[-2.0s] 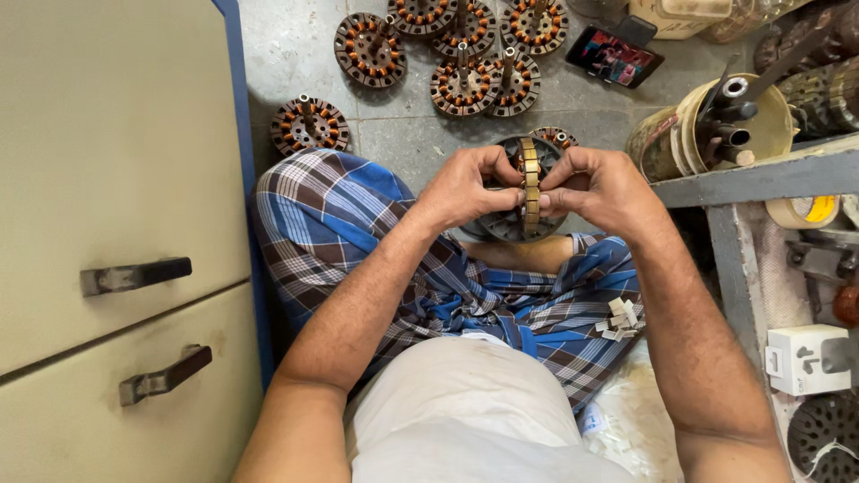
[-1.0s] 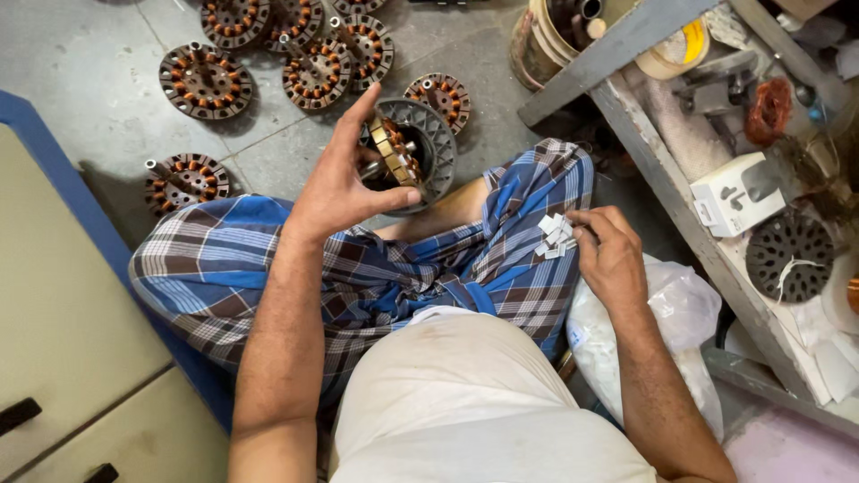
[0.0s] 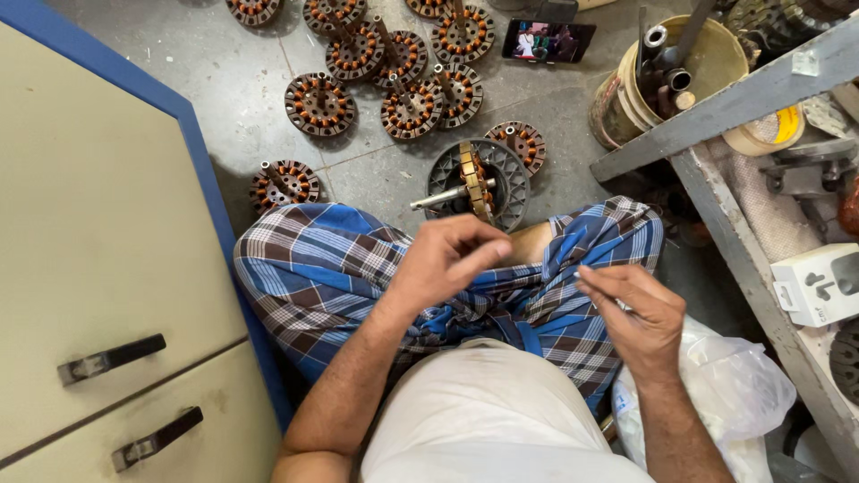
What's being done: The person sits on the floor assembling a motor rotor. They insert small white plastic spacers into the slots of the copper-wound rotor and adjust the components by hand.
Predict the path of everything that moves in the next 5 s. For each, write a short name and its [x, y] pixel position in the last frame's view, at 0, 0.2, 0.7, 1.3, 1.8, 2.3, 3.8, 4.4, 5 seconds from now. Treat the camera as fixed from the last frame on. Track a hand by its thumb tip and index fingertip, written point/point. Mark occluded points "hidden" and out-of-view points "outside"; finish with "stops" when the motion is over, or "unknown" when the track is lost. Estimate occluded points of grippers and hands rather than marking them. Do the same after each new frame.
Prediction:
small white plastic spacer: [578, 274] [532, 272] [527, 263] [511, 212] [496, 196] [491, 193] hidden hidden hidden
left hand: [503, 250]/[502, 241] [528, 278]/[534, 272] [516, 269]/[513, 261] [472, 207]/[470, 185] [474, 208]/[473, 140] [475, 205]/[472, 139] [477, 197]/[474, 144] [475, 203]/[466, 184] [472, 204]/[466, 186]
right hand: [583, 287]/[584, 268] [540, 286]/[538, 270] [531, 268]/[535, 238] [518, 221]/[520, 205] [502, 205]/[501, 192] [498, 207]/[500, 194] [499, 199]/[497, 186] stops

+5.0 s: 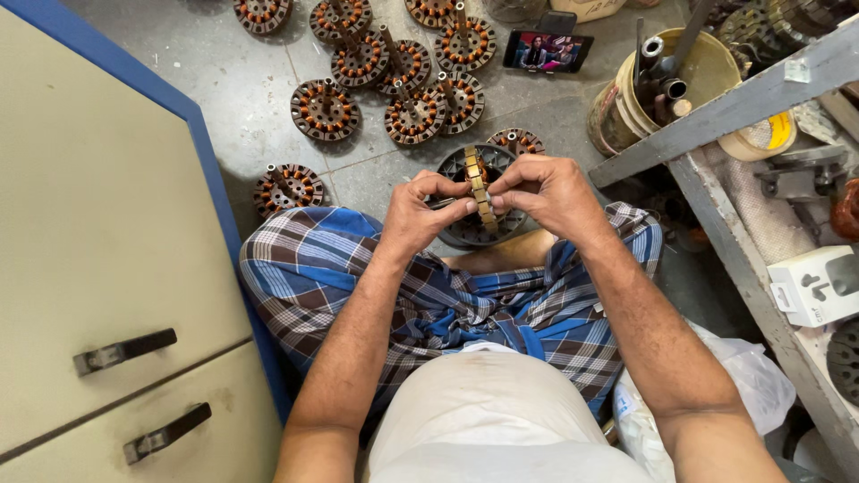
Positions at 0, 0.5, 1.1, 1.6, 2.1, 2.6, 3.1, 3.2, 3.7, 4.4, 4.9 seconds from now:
copper-wound rotor with steel shaft: [479, 190] [474, 192] [484, 196] [494, 186] [498, 194] [487, 189] [494, 194] [494, 194] [494, 194] [488, 199] [487, 197]
small white plastic spacer: hidden hidden hidden hidden hidden [616, 287] [601, 284] [569, 293] [541, 294] [510, 216] [497, 201]
left hand: [474, 208]/[467, 190] [470, 204]/[466, 190] [469, 207]/[456, 158] [492, 236]/[462, 126] [501, 245]/[478, 139] [476, 213]/[448, 135] [504, 237]/[505, 225] [544, 293]/[543, 274] [530, 302]/[527, 292] [466, 208]/[468, 168] [478, 216]/[480, 151]
right hand: [500, 199]/[494, 191] [494, 201]/[491, 189] [534, 216]/[537, 194] [631, 281]/[628, 267] [601, 290]/[614, 281] [620, 291]/[622, 277] [606, 294]/[612, 280] [575, 301]/[581, 288] [545, 303]/[549, 292] [515, 228]/[516, 213] [501, 210]/[504, 199]

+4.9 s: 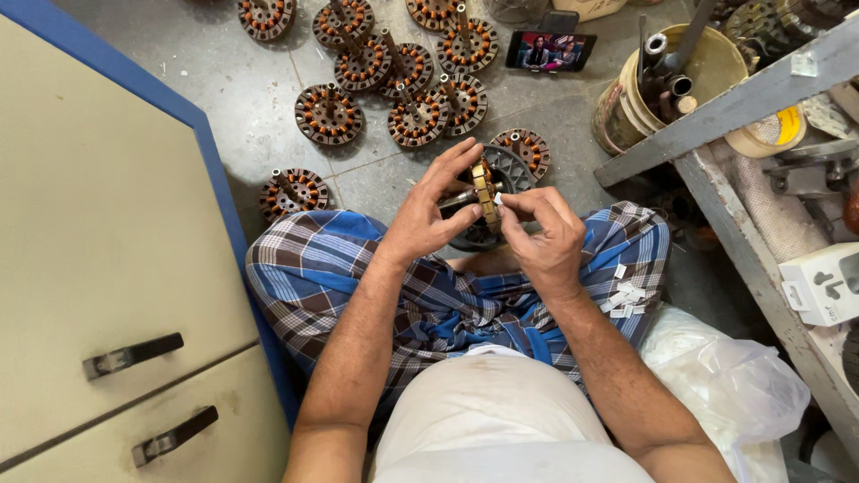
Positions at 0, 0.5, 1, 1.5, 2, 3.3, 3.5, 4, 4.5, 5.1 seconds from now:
left hand: [479, 214]/[480, 149] [478, 211]/[480, 149] [474, 201]/[479, 152] [475, 200]/[477, 152] [470, 199]/[464, 154] [471, 205]/[465, 192] [468, 204]/[462, 195] [464, 202]/[454, 184] [495, 239]/[471, 128] [502, 248]/[474, 151]
right hand: [502, 207]/[505, 196] [502, 208]/[505, 199] [500, 214]/[498, 199] [495, 205]/[498, 193] [497, 200]/[492, 186] [493, 200]/[490, 189] [493, 204]/[492, 190] [506, 199]/[507, 182] [635, 276]/[634, 262] [611, 289]/[623, 280]

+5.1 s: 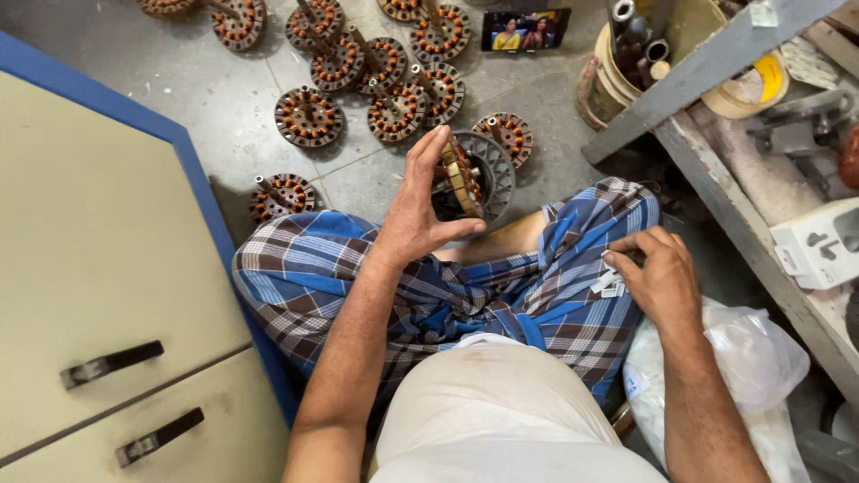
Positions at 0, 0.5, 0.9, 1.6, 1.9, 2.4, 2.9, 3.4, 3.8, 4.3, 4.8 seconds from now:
small white plastic spacer: hidden [538, 249] [540, 247] [560, 265] [558, 270] [540, 258] [527, 241] [516, 249] [494, 225] [470, 177] [467, 176]
left hand: [484, 226]/[444, 130] [529, 252]/[536, 257] [530, 252]/[531, 249] [549, 276]/[540, 268] [552, 281]/[548, 270] [533, 260]/[530, 257] [517, 247]/[518, 238] [506, 254]/[506, 247] [479, 226]/[481, 218] [451, 192]/[436, 123] [454, 193]/[440, 128]
right hand: [604, 257]/[615, 246] [545, 249]/[549, 243] [551, 260]/[546, 239] [560, 274]/[556, 257] [559, 278]/[561, 268] [610, 253]/[609, 244] [622, 235]/[626, 222] [525, 255]/[525, 245] [504, 227]/[501, 213] [477, 186]/[476, 173] [473, 186]/[475, 175]

